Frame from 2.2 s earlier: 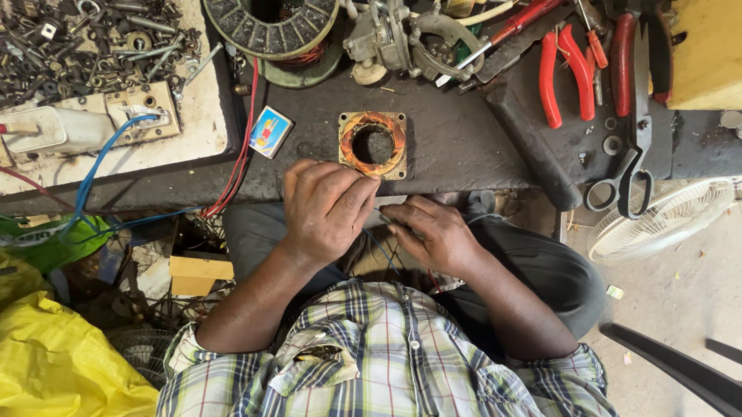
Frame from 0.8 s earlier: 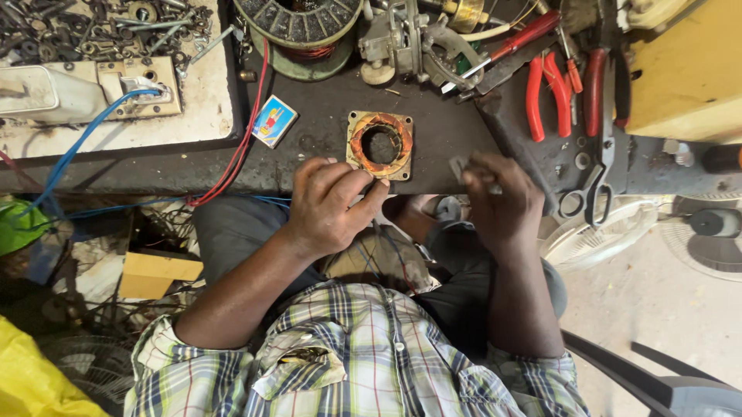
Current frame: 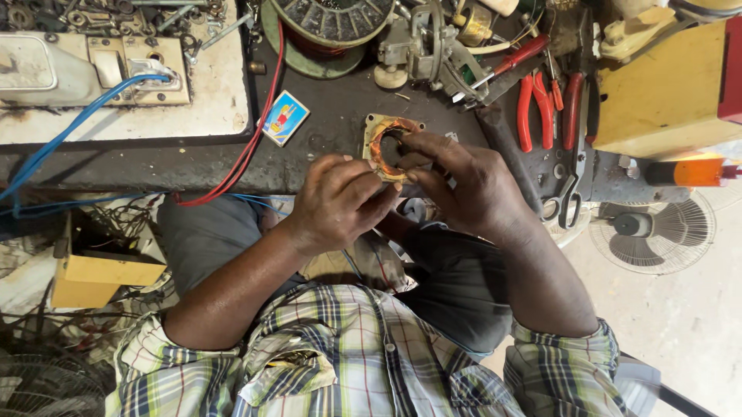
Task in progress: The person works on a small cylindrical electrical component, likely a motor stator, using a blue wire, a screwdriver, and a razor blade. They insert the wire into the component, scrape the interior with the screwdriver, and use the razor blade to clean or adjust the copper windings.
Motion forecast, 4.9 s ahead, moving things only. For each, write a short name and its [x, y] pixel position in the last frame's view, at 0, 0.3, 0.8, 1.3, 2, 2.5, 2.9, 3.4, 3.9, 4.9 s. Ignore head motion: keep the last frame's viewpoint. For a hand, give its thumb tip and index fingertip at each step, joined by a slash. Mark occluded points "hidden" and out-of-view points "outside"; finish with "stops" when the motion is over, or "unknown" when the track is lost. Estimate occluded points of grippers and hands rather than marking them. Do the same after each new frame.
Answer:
motor stator with copper windings: [393, 147] [395, 146] [391, 146] [397, 147] [398, 147] [399, 149] [393, 146] [399, 149] [402, 156] [401, 173]
left hand: [396, 199]/[392, 185] [392, 201]/[398, 189] [395, 197]/[391, 190] [390, 205]/[404, 189] [398, 200]/[403, 189] [401, 202]/[401, 190] [396, 203]/[403, 191] [393, 194]/[369, 135] [386, 196]/[387, 120] [379, 203]/[398, 167]
right hand: [414, 175]/[413, 140] [415, 172]/[410, 139] [415, 169]/[411, 151] [419, 170]/[414, 143] [418, 168]/[421, 146] [412, 165]/[420, 141] [400, 159]/[413, 146] [407, 160]/[404, 142] [446, 197]/[459, 191] [417, 219]/[430, 208]

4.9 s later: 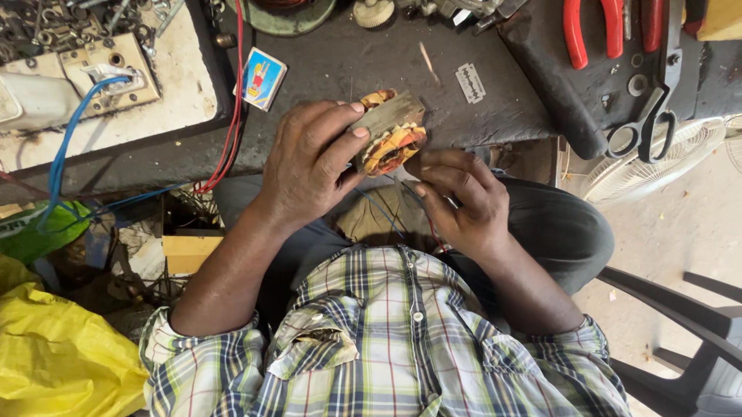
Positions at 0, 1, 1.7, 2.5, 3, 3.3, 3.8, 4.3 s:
left hand: [374, 170]/[363, 134] [372, 171]/[363, 134] [375, 168]/[356, 133] [370, 169]/[341, 124] [370, 181]/[350, 130] stops
right hand: [417, 185]/[427, 171] [406, 185]/[392, 146] [383, 206]/[380, 154] [421, 218]/[423, 178] [461, 181]/[463, 167] [411, 180]/[412, 168] [378, 176]/[387, 159] [375, 173]/[395, 162]

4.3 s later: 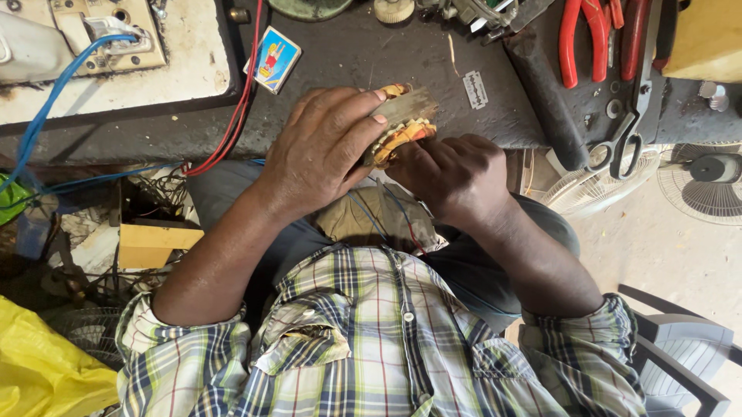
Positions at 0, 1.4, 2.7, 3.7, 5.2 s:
motor stator with copper windings: [400, 124] [384, 85] [376, 95] [375, 94] [383, 92]
small orange-handled screwdriver: [616, 9] [616, 9] outside [390, 158] hidden
left hand: [376, 172]/[382, 121] [391, 139]/[336, 48] [376, 149]/[327, 68] [377, 148]/[328, 67] [385, 149]/[333, 71]
right hand: [391, 165]/[413, 155] [421, 137]/[413, 116] outside [411, 162]/[405, 148] [414, 138]/[419, 140]

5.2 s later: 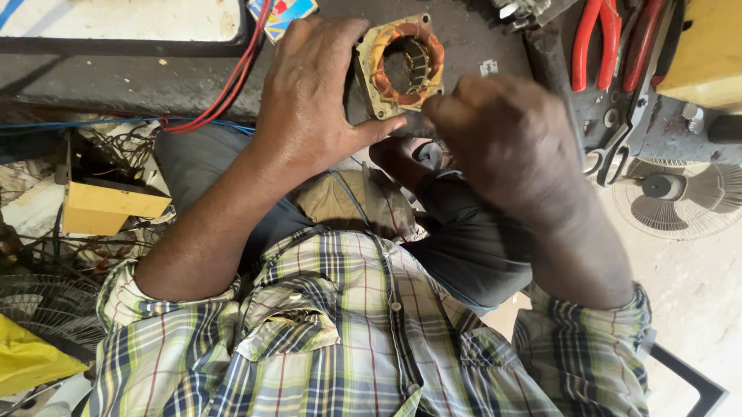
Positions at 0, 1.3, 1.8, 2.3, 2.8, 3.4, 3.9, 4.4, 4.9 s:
double-edge razor blade: [489, 71] [489, 71] [489, 71] [489, 71] [488, 69] [465, 98] [454, 113] [454, 113] [426, 116]
small orange-handled screwdriver: hidden [434, 115] [386, 150] [565, 129] [596, 45] stops
left hand: [398, 126]/[360, 30] [393, 120]/[372, 25] [381, 114]/[394, 106] [394, 112]/[394, 96] [390, 120]/[386, 102] [393, 122]/[405, 109] [375, 120]/[371, 111] [377, 122]/[371, 115] [366, 112]/[359, 102]
right hand: [436, 115]/[441, 119] [402, 118]/[425, 105] [382, 139]/[391, 125] [576, 111]/[581, 111] [464, 133]/[511, 74] [455, 139]/[491, 98] [453, 141]/[464, 111] [458, 137]/[473, 98] [470, 133]/[471, 123]

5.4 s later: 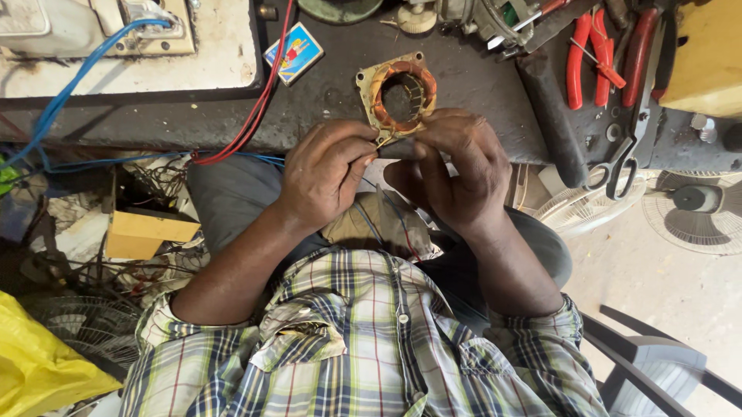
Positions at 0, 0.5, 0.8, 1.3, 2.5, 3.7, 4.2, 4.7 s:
motor stator with copper windings: [398, 96] [397, 96] [397, 98] [397, 97] [396, 99] [417, 97] [420, 101] [425, 134]
double-edge razor blade: [400, 147] [395, 148] [394, 149] [395, 150] [394, 152] [502, 100] [497, 101] [492, 102]
left hand: [375, 155]/[368, 147] [376, 158]/[368, 148] [374, 158]/[367, 148] [377, 159]/[367, 147] [376, 161]/[367, 149] [407, 165]/[369, 53] [407, 160]/[384, 65] [396, 174]/[406, 130]
right hand: [416, 144]/[425, 132] [413, 142]/[413, 131] [412, 144]/[412, 132] [408, 143]/[406, 127] [407, 147]/[405, 140] [507, 110]/[525, 97] [510, 109]/[522, 95] [503, 111]/[515, 97]

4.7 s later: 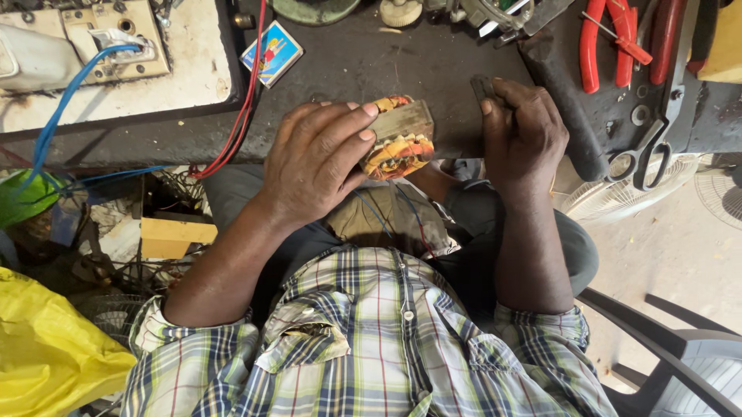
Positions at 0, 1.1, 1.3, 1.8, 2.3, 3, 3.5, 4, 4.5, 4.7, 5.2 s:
motor stator with copper windings: [395, 137] [397, 127] [395, 124] [394, 128] [392, 124] [382, 128] [382, 132] stops
left hand: [377, 177]/[370, 136] [382, 180]/[373, 115] [380, 178]/[367, 113] [377, 173]/[367, 116] [369, 173]/[363, 97] [363, 176]/[369, 101] stops
right hand: [488, 102]/[499, 87] [499, 94]/[501, 87] [502, 94]/[503, 85] [503, 95]/[508, 87] [513, 105]/[547, 80] [402, 169]/[387, 153] [400, 175]/[382, 154] [402, 175]/[375, 159] [411, 173]/[380, 157] [409, 171]/[381, 158] [402, 170]/[384, 160]

